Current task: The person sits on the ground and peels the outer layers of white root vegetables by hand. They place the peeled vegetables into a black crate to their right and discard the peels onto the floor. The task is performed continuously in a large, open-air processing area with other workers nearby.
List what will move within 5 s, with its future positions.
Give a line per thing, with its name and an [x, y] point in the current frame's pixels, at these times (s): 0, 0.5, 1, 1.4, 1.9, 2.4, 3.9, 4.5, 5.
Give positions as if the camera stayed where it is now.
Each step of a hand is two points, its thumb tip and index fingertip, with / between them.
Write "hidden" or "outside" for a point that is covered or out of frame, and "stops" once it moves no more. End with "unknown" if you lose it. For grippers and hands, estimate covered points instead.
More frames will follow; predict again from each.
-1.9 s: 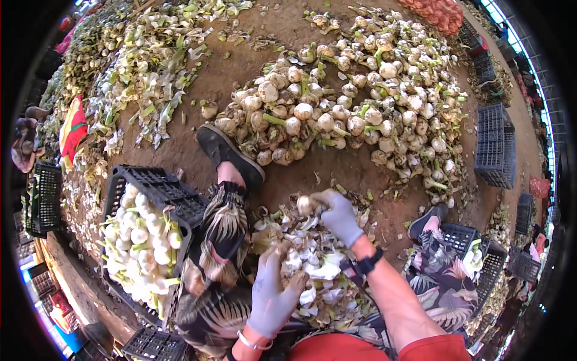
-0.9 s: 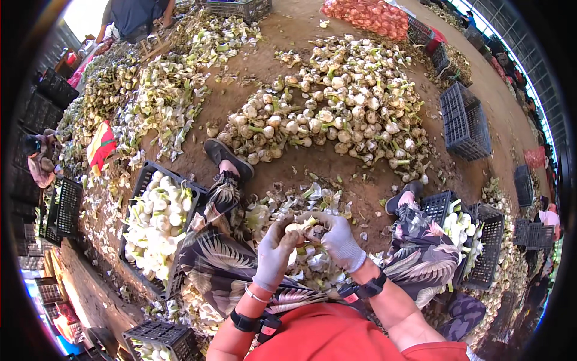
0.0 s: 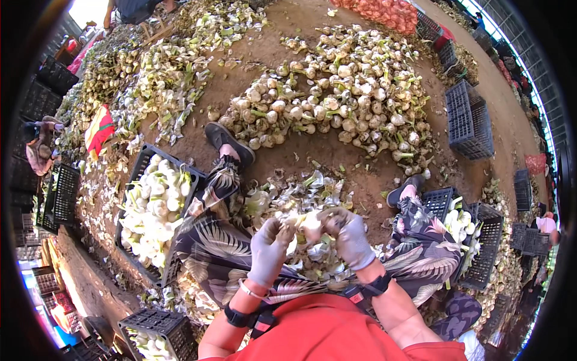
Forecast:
garlic bulb with short stalk: [309, 226] [315, 222] [312, 228] [313, 224] [278, 222] [248, 193] hidden hidden hidden
garlic bulb with thin green stalk: hidden hidden hidden hidden hidden hidden [300, 214] [301, 214] [308, 249]
left hand: [291, 228]/[294, 228] [303, 231]/[301, 215] [308, 233]/[309, 241] [295, 233]/[298, 234] [279, 224]/[274, 204] [246, 190]/[242, 177] [299, 214]/[297, 203] [296, 212]/[302, 213] [304, 229]/[313, 251]
right hand: [324, 221]/[321, 218] [330, 210]/[324, 215] [319, 224]/[327, 218] [326, 219]/[331, 216] [299, 212]/[296, 210] [362, 171]/[364, 166] [313, 212]/[312, 204] [309, 216]/[307, 202] [314, 228]/[304, 215]

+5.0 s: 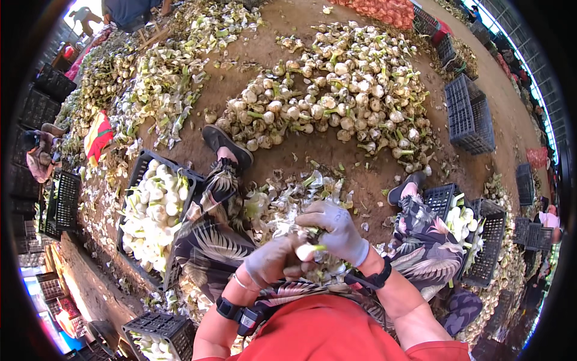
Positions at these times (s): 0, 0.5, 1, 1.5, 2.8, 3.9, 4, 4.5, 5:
garlic bulb with thin green stalk: [307, 252] [306, 235] [330, 216] [327, 225] [294, 228] [292, 228] [292, 224] [297, 237] [293, 233]
left hand: [302, 232]/[312, 255] [298, 224]/[306, 228] [295, 246]/[292, 230] [315, 251]/[306, 248] [295, 223]/[295, 220] [289, 219]/[292, 222] [286, 219]/[292, 222] [298, 235]/[301, 230] [291, 228]/[294, 222]
right hand: [313, 231]/[302, 218] [314, 234]/[310, 216] [344, 208]/[335, 208] [337, 213]/[333, 218] [317, 235]/[311, 229] [310, 234]/[309, 224] [312, 233]/[312, 223] [335, 205]/[331, 197] [304, 235]/[303, 236]

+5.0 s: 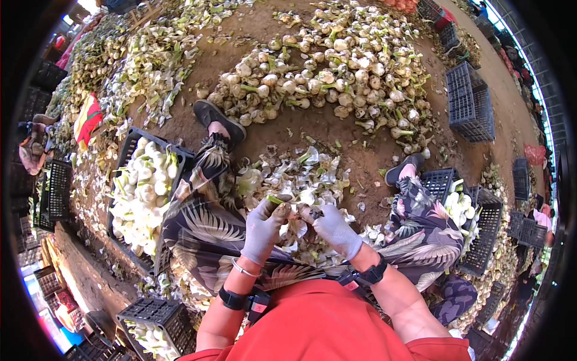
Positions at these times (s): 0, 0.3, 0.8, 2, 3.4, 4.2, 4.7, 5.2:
garlic bulb with thin green stalk: [288, 210] [287, 210] [276, 207] hidden hidden hidden hidden hidden
garlic bulb with green stalk: hidden hidden hidden hidden [302, 186] [292, 204] [300, 216] [328, 195]
left hand: [286, 205]/[289, 199] [285, 205]/[288, 199] [275, 199]/[282, 198] [119, 210]/[111, 203] [304, 195]/[292, 170] [278, 189]/[297, 187] [284, 200]/[309, 209] [255, 216]/[252, 204]
right hand: [300, 213]/[299, 214] [309, 219]/[298, 214] [311, 216]/[308, 211] [362, 160]/[361, 160] [317, 185]/[308, 176] [307, 205]/[302, 190] [322, 212]/[315, 193] [350, 186]/[334, 189]

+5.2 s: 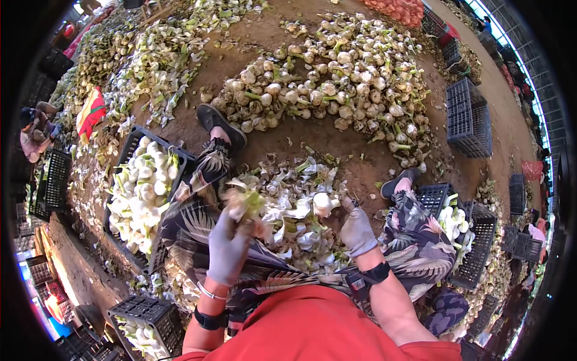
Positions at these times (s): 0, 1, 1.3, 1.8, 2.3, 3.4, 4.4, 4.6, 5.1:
garlic bulb with green stalk: [324, 205] [286, 210] [278, 206] hidden hidden hidden hidden hidden hidden
garlic bulb with thick stalk: hidden hidden hidden hidden hidden [311, 195] [298, 223] [325, 212] [311, 211]
left hand: [252, 222]/[250, 209] [284, 205]/[281, 201] [265, 198]/[274, 195] [139, 193]/[127, 182] [284, 192]/[280, 187] [311, 208]/[298, 181] [289, 208]/[295, 203] [284, 229]/[282, 231] [302, 223]/[297, 216]
right hand: [345, 197]/[330, 199] [309, 219]/[304, 208] [309, 232]/[307, 223] [350, 168]/[352, 163] [337, 109]/[340, 102] [316, 187]/[310, 190] [311, 223]/[308, 203] [342, 196]/[329, 199] [329, 195]/[318, 197]

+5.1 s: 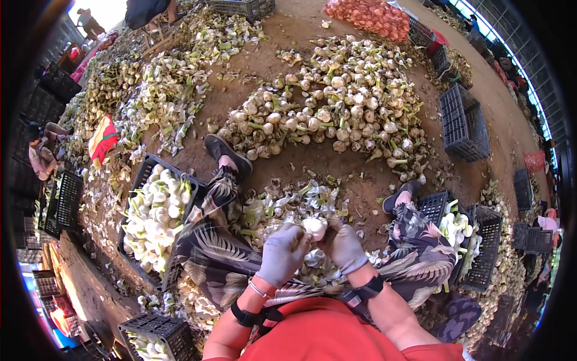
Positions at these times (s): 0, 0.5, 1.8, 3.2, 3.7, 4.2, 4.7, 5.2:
garlic bulb with thick stalk: [314, 227] [169, 225] hidden hidden hidden hidden hidden hidden
large garlic bulb with green stalk: hidden hidden [347, 139] [293, 228] [296, 237] [298, 242] [312, 247] [333, 231]
left hand: [305, 238]/[301, 232] [177, 221]/[168, 209] [298, 221]/[293, 214] [277, 211]/[299, 215] [296, 241]/[299, 230] [281, 232]/[312, 243] [313, 236]/[317, 229] [301, 247]/[299, 230]
right hand: [330, 213]/[320, 215] [309, 211]/[305, 207] [341, 155]/[341, 144] [309, 227]/[303, 211] [309, 241]/[305, 225] [323, 245]/[313, 227] [330, 241]/[323, 233] [350, 222]/[343, 221]

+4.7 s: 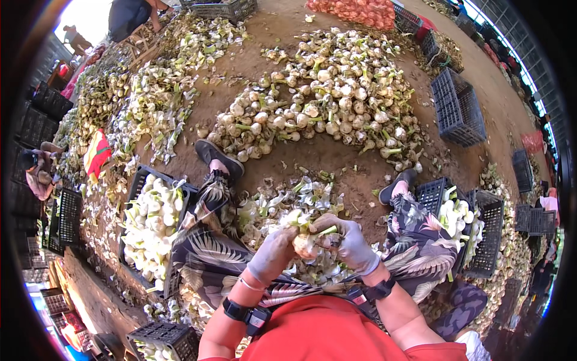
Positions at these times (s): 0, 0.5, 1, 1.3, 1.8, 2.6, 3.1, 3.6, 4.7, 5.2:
large garlic bulb with green stalk: [307, 245] [328, 227] [328, 230] [327, 226] [323, 229] [359, 219] [451, 248] hidden hidden hidden
garlic bulb with pale green stalk: hidden hidden hidden hidden hidden hidden hidden hidden [290, 201] [290, 217]
left hand: [303, 235]/[308, 227] [293, 247]/[290, 230] [309, 252]/[306, 253] [316, 242]/[311, 242] [325, 247]/[321, 255] [307, 242]/[310, 239] [300, 233]/[305, 229] [320, 243]/[320, 218] [286, 209]/[286, 206] [290, 221]/[285, 206]
right hand: [320, 240]/[314, 231] [342, 218]/[335, 217] [342, 223]/[340, 218] [343, 217]/[337, 218] [332, 237]/[339, 227] [394, 215]/[390, 214] [458, 258]/[458, 253] [326, 261]/[318, 250] [297, 202]/[293, 185] [307, 216]/[304, 208]

